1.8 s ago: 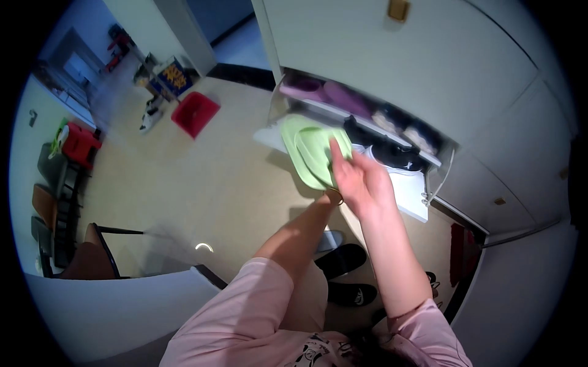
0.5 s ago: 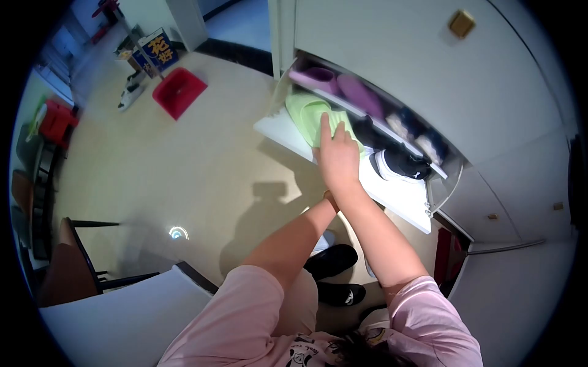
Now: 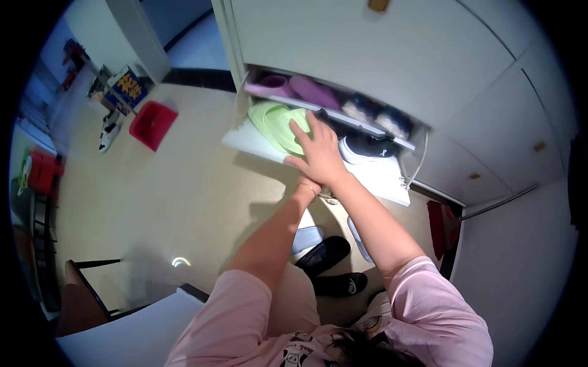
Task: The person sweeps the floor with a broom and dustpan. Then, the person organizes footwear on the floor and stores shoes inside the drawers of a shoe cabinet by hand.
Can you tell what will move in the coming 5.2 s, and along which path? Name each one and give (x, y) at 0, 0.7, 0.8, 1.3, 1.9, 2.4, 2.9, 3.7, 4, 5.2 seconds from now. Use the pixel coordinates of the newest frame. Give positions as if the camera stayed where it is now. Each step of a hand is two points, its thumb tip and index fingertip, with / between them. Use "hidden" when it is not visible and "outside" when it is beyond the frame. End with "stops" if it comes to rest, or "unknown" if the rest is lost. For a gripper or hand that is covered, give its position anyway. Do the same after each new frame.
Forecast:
white tilt-out shoe drawer with gold handle: (317, 165) (339, 114) (335, 108) (345, 127) stops
white tilt-out shoe drawer with gold handle: (367, 44) (367, 44) (367, 44) (367, 44) (367, 44) (367, 44) (367, 44) (372, 37) (358, 86) (343, 80)
pair of pink and gold heeled sandals: (422, 271) (422, 271) (422, 271) (422, 271) (422, 271) (425, 270) (420, 265) (463, 253) (526, 245) (416, 42)
black Nike slide: (341, 285) (341, 285) (341, 285) (341, 285) (355, 284) (349, 278) (342, 277) stops
left hand: (325, 164)/(324, 163) (331, 105)/(328, 110) (331, 104)/(327, 110) (356, 223)/(352, 226) (357, 293)/(363, 288) (369, 271)/(368, 264) (396, 204)/(397, 203) (373, 9)/(370, 12) (355, 79)/(351, 71) (365, 124)/(369, 117)
right hand: (294, 158)/(296, 124) (403, 247)/(404, 235) (411, 248)/(411, 239) (457, 236)/(455, 231) (446, 286)/(444, 285) (431, 281)/(434, 277) (425, 280)/(428, 278) (470, 267)/(474, 268) (543, 263)/(543, 256) outside/(466, 8)

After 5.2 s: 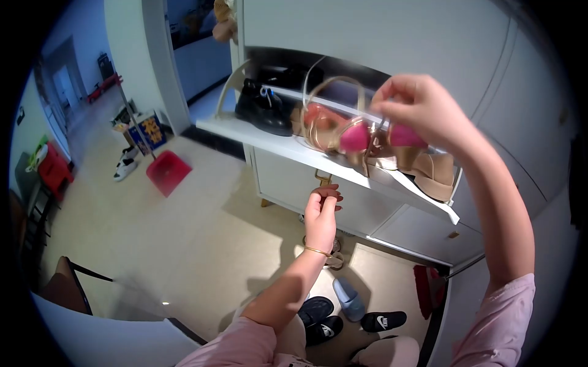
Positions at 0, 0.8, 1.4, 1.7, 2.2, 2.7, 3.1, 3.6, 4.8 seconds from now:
white tilt-out shoe drawer with gold handle: (322, 163) (323, 160) (330, 165) (332, 166) (341, 169) (371, 178) (371, 178) (371, 178) (390, 144)
pair of pink and gold heeled sandals: (363, 136) (356, 139) (369, 147) (371, 145) (369, 146) (388, 150) (384, 146) (380, 148) hidden
left hand: (332, 196)/(336, 191) (332, 195)/(335, 191) (336, 195)/(341, 189) (338, 196)/(342, 189) (346, 180)/(322, 159) (412, 188)/(401, 185) (382, 138)/(379, 135) (383, 157)/(382, 146) (392, 144)/(399, 112)
right hand: (381, 103)/(388, 106) (363, 138)/(364, 119) (416, 134)/(421, 128) (431, 170)/(438, 160) (484, 224)/(491, 207) (470, 216)/(474, 200) (435, 173)/(439, 161) (461, 181)/(466, 174) (464, 285)/(464, 281)

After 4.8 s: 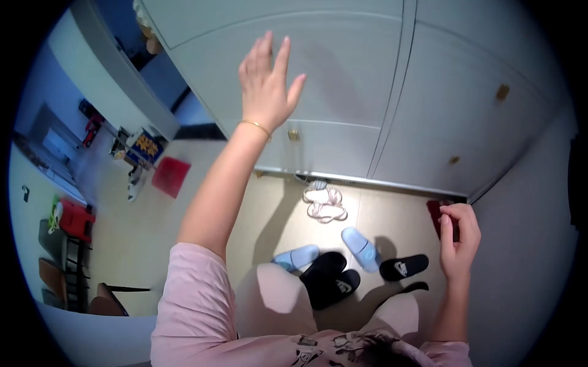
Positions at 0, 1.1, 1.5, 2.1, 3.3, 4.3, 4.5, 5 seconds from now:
white tilt-out shoe drawer with gold handle: (289, 73) (294, 88) stops
black Nike slide: (336, 288) (336, 288) (336, 288) (336, 288) (336, 288) (369, 284) (372, 274) (391, 264)
black Nike slide: (404, 267) (404, 267) (404, 267) (404, 267) (404, 267) (390, 269) (393, 272) (408, 271)
light blue slide: (296, 258) (296, 258) (306, 255) (356, 256) (354, 254) (360, 222) stops
light blue slide: (361, 249) (361, 249) (361, 249) (361, 249) (376, 245) (385, 229) stops
left hand: (300, 72)/(287, 40) (322, 282)/(320, 286) (301, 263)/(299, 260) (357, 251)/(355, 239) (374, 247)/(368, 240) (371, 289)/(371, 286) (378, 284)/(381, 280) (392, 268)/(399, 256)
right hand: (450, 215)/(448, 211) (420, 313)/(420, 314) (410, 326)/(410, 326) (408, 311)/(408, 311) (425, 298)/(421, 292) (393, 278)/(396, 272) (388, 290)/(387, 280) (406, 274)/(406, 267)

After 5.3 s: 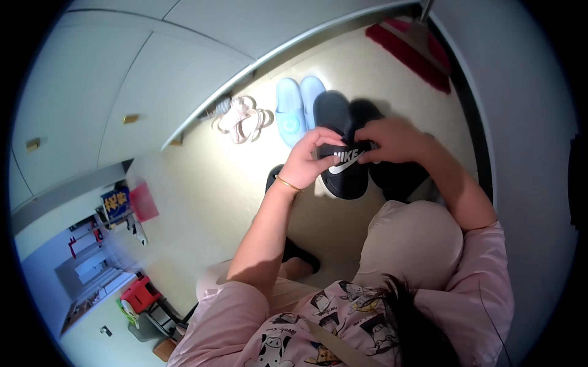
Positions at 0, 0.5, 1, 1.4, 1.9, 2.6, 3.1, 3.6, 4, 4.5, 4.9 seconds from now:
black Nike slide: (340, 147) (349, 103) (323, 50) stops
black Nike slide: (377, 147) (387, 95) (355, 38) stops
light blue slide: (290, 112) (290, 112) (290, 112) (290, 112) (290, 112) (289, 114) (362, 114) (385, 114) stops
light blue slide: (312, 99) (312, 99) (312, 99) (312, 99) (312, 99) (314, 113) (390, 100) (410, 101) stops
plain black slide: (275, 179) (275, 179) (275, 179) (277, 193) (316, 181) (358, 199) (291, 174) (271, 92) (266, 87) (281, 83) (281, 83)
plain black slide: (407, 179) (407, 179) (407, 179) (402, 167) (377, 183) (327, 185) (314, 146) (304, 86) (293, 72) (294, 66) (294, 66)
silver woven flat shoe: (219, 108) (219, 108) (219, 108) (219, 108) (219, 108) (219, 108) (219, 108) (219, 108) (219, 108) (225, 102) (240, 101)
pair of pale pink strappy sandals: (242, 120) (242, 120) (242, 120) (242, 120) (242, 120) (242, 120) (242, 120) (242, 120) (242, 120) (242, 120) (256, 131)
left hand: (338, 162)/(339, 139) (318, 153)/(315, 142) (306, 167)/(307, 160) (279, 190)/(270, 197) (316, 194)/(304, 195) (342, 186)/(349, 189) (314, 156)/(310, 163) (312, 89)/(293, 91) (296, 68)/(280, 70) (245, 90)/(226, 91) (252, 103)/(235, 103)
right hand: (366, 161)/(366, 146) (361, 111)/(369, 97) (338, 46)/(335, 31) (414, 148)/(420, 131) (385, 173)/(394, 164) (298, 126)/(294, 110) (360, 108)/(371, 107) (390, 111)/(401, 112) (388, 109)/(399, 109) stops

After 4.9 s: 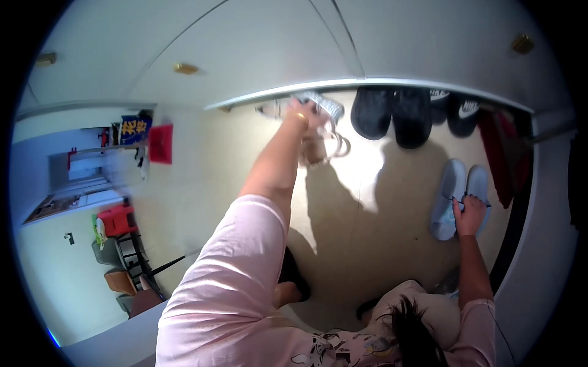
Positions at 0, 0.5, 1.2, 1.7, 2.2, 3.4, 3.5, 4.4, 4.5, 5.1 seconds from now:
light blue slide: (448, 199) (448, 200) (449, 200) (448, 199) (430, 230) stops
light blue slide: (477, 199) (477, 200) (476, 202) (475, 202) (452, 251) stops
silver woven flat shoe: (320, 106) (330, 146) (330, 146) (341, 149) (318, 221) (229, 276) (253, 296) (226, 185) (230, 183) (208, 197)
silver woven flat shoe: (276, 109) (310, 188) (303, 173) (315, 176) (180, 236) (147, 222) (151, 218) (155, 237) (148, 237) (160, 250)
pair of pale pink strappy sandals: (322, 147) (351, 207) stops
left hand: (333, 118)/(312, 105) (298, 187)/(292, 179) (319, 184)/(310, 170) (360, 164)/(344, 165) (269, 322)/(249, 314) (221, 289)/(206, 293) (226, 286)/(212, 290) (224, 288)/(196, 287) (218, 290)/(192, 292) (220, 302)/(197, 295)
right hand: (456, 201)/(465, 205) (457, 200)/(465, 203) (457, 202)/(465, 206) (455, 203)/(464, 206) (390, 257)/(379, 224) outside outside (178, 265)/(197, 223) (191, 257)/(204, 223) (162, 290)/(164, 231)

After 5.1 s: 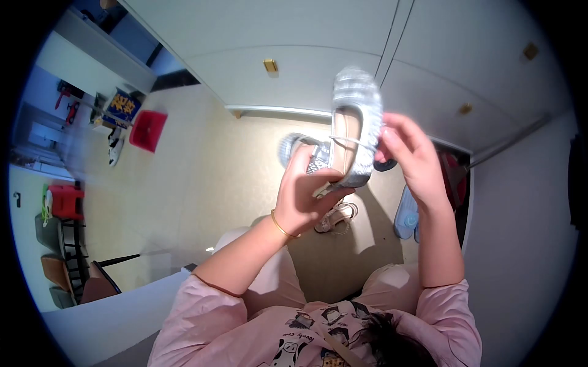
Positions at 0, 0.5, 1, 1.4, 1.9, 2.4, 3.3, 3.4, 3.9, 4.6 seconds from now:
white tilt-out shoe drawer with gold handle: (276, 77) (276, 77) (276, 77) (276, 77) (272, 76) (264, 92) (266, 77) (269, 72) (245, 72) (245, 72)
silver woven flat shoe: (354, 128) (323, 151) (239, 154) (198, 122) (186, 120) (172, 129) (195, 118) (197, 116) (215, 112) (209, 112)
silver woven flat shoe: (301, 153) (317, 190) (243, 177) (214, 156) (206, 149) (176, 152) (192, 141) (195, 140) (212, 130) (189, 138)
left hand: (345, 191)/(345, 175) (273, 140)/(305, 143) (216, 140)/(236, 135) (175, 145)/(182, 130) (170, 145)/(175, 130) (151, 148)/(162, 135) (173, 136)/(187, 140) (176, 134)/(190, 139) (198, 124)/(207, 133) (193, 124)/(204, 134)
right hand: (387, 134)/(378, 120) (369, 135)/(364, 126) (312, 99)/(308, 97) (271, 69)/(270, 73) (270, 66)/(266, 74) (264, 96)/(259, 103) (267, 75)/(261, 81) (268, 71)/(262, 76) (252, 56)/(253, 61) outside

